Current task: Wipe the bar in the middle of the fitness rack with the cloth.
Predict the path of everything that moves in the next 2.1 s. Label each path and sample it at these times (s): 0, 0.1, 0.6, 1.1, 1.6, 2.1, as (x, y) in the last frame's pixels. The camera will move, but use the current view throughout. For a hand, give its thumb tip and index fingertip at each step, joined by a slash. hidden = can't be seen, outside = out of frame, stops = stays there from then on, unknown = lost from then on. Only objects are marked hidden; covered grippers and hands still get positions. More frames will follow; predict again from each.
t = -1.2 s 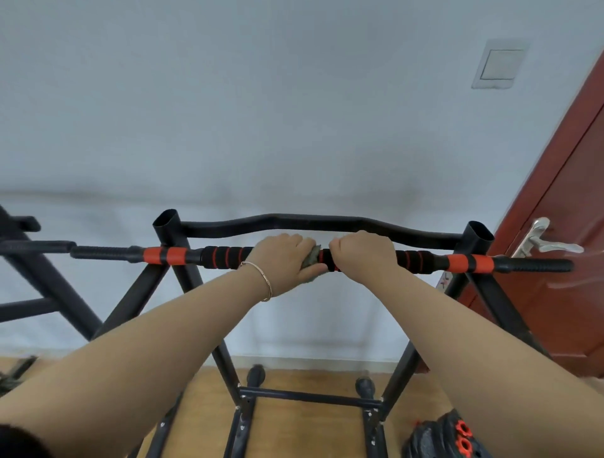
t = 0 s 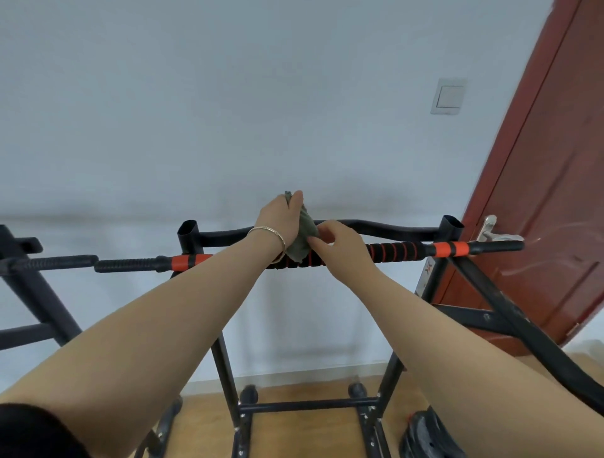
green cloth: (301, 232) (304, 235) (327, 266) (237, 332) (113, 370) (136, 393)
left hand: (297, 191)/(298, 212) (301, 191)/(299, 213) (300, 254)/(303, 244) (175, 328)/(188, 300) (22, 348)/(14, 368) (82, 365)/(78, 374)
right hand: (309, 236)/(310, 236) (322, 234)/(321, 235) (362, 242)/(360, 234) (294, 313)/(281, 297) (183, 328)/(175, 331) (192, 370)/(195, 364)

